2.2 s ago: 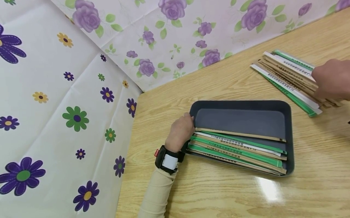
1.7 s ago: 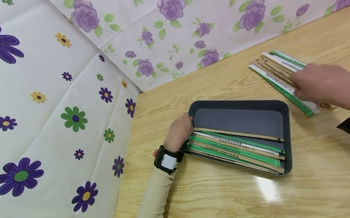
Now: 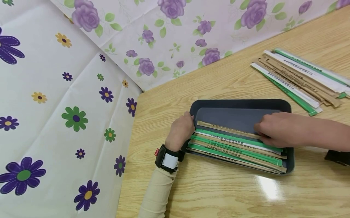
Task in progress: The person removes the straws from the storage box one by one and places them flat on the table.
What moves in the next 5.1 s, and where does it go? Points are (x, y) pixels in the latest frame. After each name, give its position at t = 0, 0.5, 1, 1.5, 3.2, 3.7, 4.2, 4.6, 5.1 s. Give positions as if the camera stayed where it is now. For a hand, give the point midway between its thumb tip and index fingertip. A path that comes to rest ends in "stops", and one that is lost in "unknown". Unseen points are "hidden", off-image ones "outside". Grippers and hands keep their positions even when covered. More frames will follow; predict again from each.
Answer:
brown paper-wrapped straw: (240, 132) (240, 126) (245, 124) (246, 110) hidden hidden (293, 79) stops
right hand: (257, 139) (259, 134) (260, 132) (265, 120) unknown

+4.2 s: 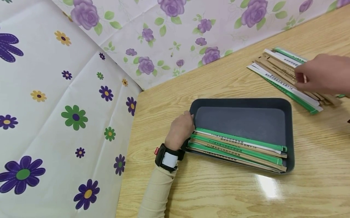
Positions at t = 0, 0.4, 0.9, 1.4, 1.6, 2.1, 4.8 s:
green paper-wrapped straw: (241, 139) (241, 139) (241, 139) (241, 132) (242, 126) (241, 128) (296, 77)

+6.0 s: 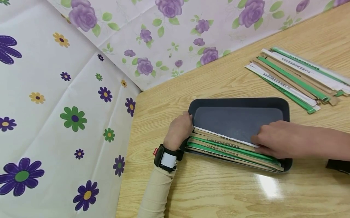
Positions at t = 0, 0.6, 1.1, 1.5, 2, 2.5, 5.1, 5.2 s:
white paper-wrapped straw: (236, 140) (236, 137) (236, 127) (241, 110) (247, 100) (262, 75) (281, 84) (281, 84)
right hand: (254, 150) (254, 145) (258, 135) (265, 120) (269, 110) (287, 91) (293, 98) (288, 100)

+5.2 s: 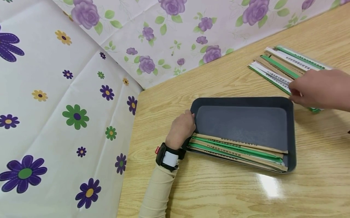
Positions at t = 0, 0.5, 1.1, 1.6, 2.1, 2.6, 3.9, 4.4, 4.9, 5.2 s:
brown paper-wrapped straw: (242, 144) (242, 144) (241, 143) (242, 139) (250, 111) (279, 74) hidden hidden (286, 85) (286, 85)
right hand: (292, 99) (270, 121) (257, 148) (261, 147) (267, 123) (293, 91) unknown

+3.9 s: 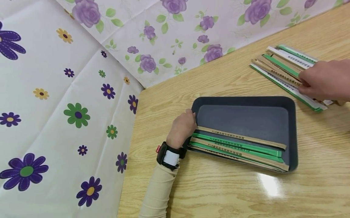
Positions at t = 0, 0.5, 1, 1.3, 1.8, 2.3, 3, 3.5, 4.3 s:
brown paper-wrapped straw: (241, 137) (241, 137) (241, 137) (241, 137) (241, 137) (243, 138) (242, 142) (241, 139) (243, 125)

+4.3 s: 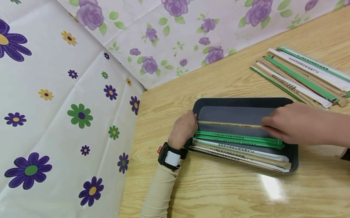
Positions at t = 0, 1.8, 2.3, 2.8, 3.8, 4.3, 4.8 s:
brown paper-wrapped straw: (243, 125) (279, 75) (286, 78) (294, 80) stops
right hand: (264, 132) (296, 84) unknown

